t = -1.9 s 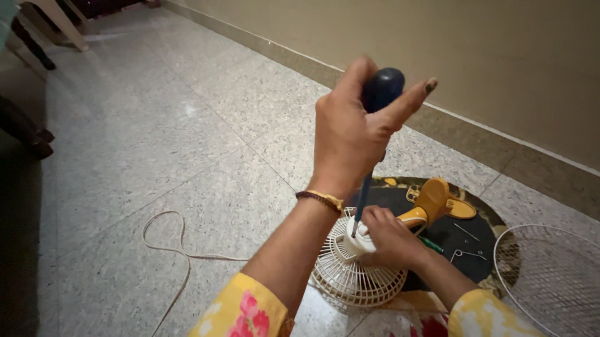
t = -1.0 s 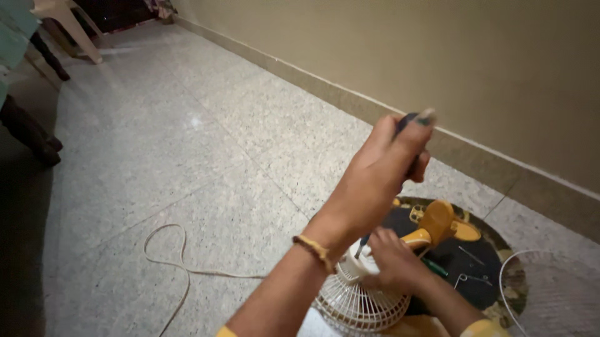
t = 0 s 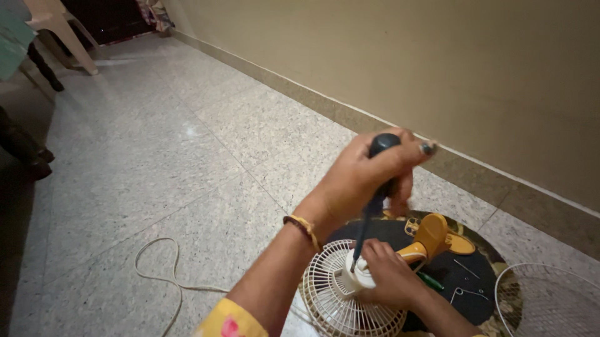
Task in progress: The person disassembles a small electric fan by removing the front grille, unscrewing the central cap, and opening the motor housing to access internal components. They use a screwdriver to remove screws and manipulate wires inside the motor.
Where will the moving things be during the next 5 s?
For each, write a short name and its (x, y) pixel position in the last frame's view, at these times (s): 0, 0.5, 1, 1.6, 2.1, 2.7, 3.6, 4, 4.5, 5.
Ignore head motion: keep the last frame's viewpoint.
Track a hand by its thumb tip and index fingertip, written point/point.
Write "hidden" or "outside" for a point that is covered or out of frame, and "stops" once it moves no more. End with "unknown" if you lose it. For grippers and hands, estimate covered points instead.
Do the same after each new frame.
large blue screwdriver: (374, 201) (393, 195) (361, 187) (378, 201) (393, 202) (387, 198) (385, 198) (382, 180) (385, 173) (386, 174)
small white and yellow fan: (361, 286) (362, 289) (360, 286) (359, 291) (357, 297) (361, 299) (363, 301) (365, 292) stops
left hand: (428, 149)/(407, 177) (455, 150)/(434, 176) (380, 116)/(389, 145) (404, 165)/(417, 162) (414, 149)/(442, 160) (446, 164)/(403, 166) (421, 124)/(414, 157) (395, 181)/(399, 167) (401, 183)/(398, 162) (403, 182)/(403, 163)
right hand: (355, 298)/(358, 247) (359, 300)/(362, 258) (356, 298)/(357, 241) (358, 300)/(352, 244) (357, 298)/(351, 244) (357, 300)/(357, 253) (358, 298)/(355, 250) (400, 188)/(386, 144) (375, 98)/(371, 116) (380, 99)/(378, 117)

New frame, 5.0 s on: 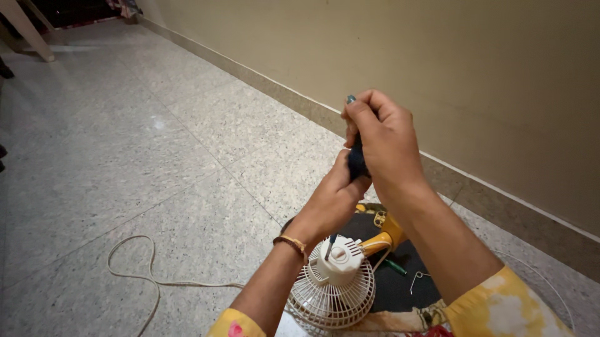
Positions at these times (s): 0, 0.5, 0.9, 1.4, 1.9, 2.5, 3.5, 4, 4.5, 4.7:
large blue screwdriver: (354, 168) (356, 169) (352, 167) (351, 166) (354, 166) (354, 166) (349, 171) (342, 171) (349, 167) (341, 177)
left hand: (370, 176)/(370, 159) (369, 178)/(368, 147) (368, 174)/(372, 149) (363, 174)/(369, 163) (365, 174)/(372, 163) (363, 174)/(370, 163) (363, 180)/(358, 151) (353, 276)/(328, 238) (346, 282)/(334, 243) (345, 281)/(332, 243)
right hand: (350, 102)/(348, 118) (352, 96)/(351, 121) (352, 78)/(353, 121) (349, 75)/(352, 119) (355, 76)/(356, 120) (353, 79)/(353, 120) (345, 96)/(348, 109) (340, 84)/(339, 115) (358, 82)/(351, 91) (335, 87)/(329, 118)

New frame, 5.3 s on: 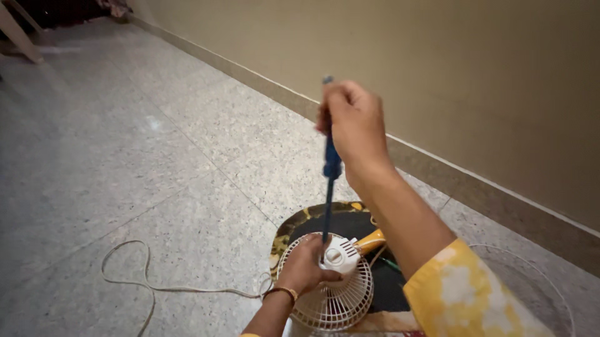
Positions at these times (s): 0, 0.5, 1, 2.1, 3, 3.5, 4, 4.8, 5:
large blue screwdriver: (332, 168) (333, 167) (320, 173) (333, 175) (337, 174) (336, 171) (329, 165) (332, 150) (346, 146)
left hand: (341, 280)/(329, 241) (341, 282)/(328, 238) (338, 278)/(328, 238) (335, 199)/(339, 194) (341, 188)/(334, 182) (341, 184)/(330, 171) (341, 172)/(324, 163) (332, 154)/(334, 136) (345, 147)/(346, 131)
right hand: (325, 75)/(323, 106) (312, 93)/(320, 100) (307, 143)/(296, 128) (307, 127)/(330, 102) (329, 135)/(330, 118) (322, 130)/(342, 113) (323, 128)/(341, 114) (315, 133)/(314, 84) (324, 124)/(325, 66)

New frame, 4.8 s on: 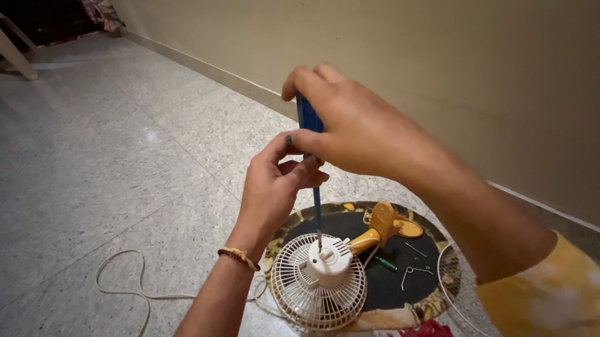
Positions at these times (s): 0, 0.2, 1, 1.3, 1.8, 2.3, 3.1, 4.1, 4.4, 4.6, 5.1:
large blue screwdriver: (313, 154) (330, 151) (349, 187) (375, 214) (383, 233) (406, 304) outside (354, 319) stops
left hand: (314, 158)/(316, 141) (326, 151)/(327, 135) (326, 191)/(320, 180) (355, 222)/(352, 210) (373, 244)/(368, 235) outside/(391, 326) outside (326, 282)/(310, 239) (327, 284)/(311, 243) stops
right hand: (294, 138)/(292, 91) (301, 130)/(300, 73) (458, 225)/(443, 230) (460, 252)/(444, 254) (450, 254)/(435, 258) (427, 269)/(420, 268) (380, 285)/(379, 275) (334, 283)/(312, 240) (335, 286)/(315, 236) (332, 284)/(316, 239) (338, 284)/(319, 232)

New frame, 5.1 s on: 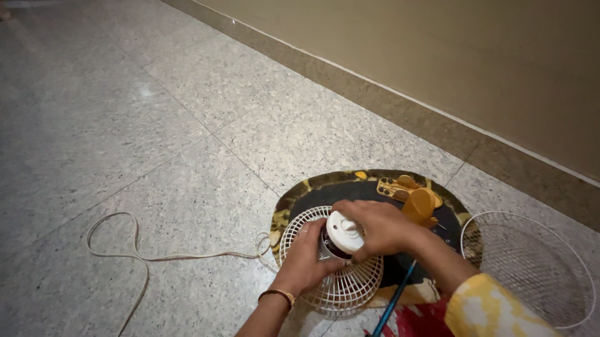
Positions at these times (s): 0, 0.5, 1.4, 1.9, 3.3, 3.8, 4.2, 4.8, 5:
round white motor cover: (347, 230) (357, 230) (385, 237) (399, 274) (371, 277) (358, 277) (353, 281) stops
small white and yellow fan: (337, 254) (337, 253) (340, 237) stops
left hand: (344, 266)/(326, 219) (349, 266)/(324, 221) (346, 237)/(364, 222) (359, 259)/(378, 241) (358, 276)/(348, 276) (344, 273)/(340, 265) (340, 281)/(335, 269) stops
right hand: (358, 262)/(336, 206) (367, 259)/(338, 202) (388, 253)/(368, 201) (389, 257)/(374, 222) (376, 257)/(374, 265) (373, 266)/(365, 263) (368, 267)/(365, 264) (371, 265)/(366, 256) (371, 265)/(366, 256)

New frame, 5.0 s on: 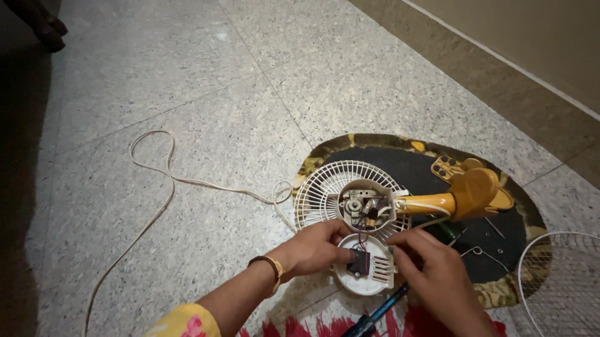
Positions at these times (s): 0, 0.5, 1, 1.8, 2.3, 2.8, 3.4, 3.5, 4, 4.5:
small green screwdriver: (445, 230) (445, 230) (445, 230) (445, 230) (445, 230) (445, 230) (456, 237) (472, 244) (474, 192) (435, 197)
round white motor cover: (364, 265) (364, 265) (365, 264) (377, 262) (383, 267) stops
small white and yellow fan: (362, 207) (362, 207) (362, 207) (362, 207) (362, 207) (375, 200) (377, 204) (374, 205) stops
left hand: (350, 258)/(350, 245) (353, 259)/(352, 245) (354, 259)/(353, 243) (360, 261)/(353, 234) (318, 230)/(324, 200) (339, 232)/(347, 188) (349, 227)/(354, 183) (351, 221)/(352, 179) (347, 220)/(346, 184) (358, 226)/(358, 186)
right hand: (395, 252)/(392, 240) (394, 253)/(388, 238) (393, 252)/(385, 233) (398, 247)/(391, 229) (455, 240)/(450, 231) (491, 245)/(495, 240) (462, 257)/(480, 252) (487, 263)/(501, 259) (535, 202)/(533, 179) (470, 210)/(475, 191)

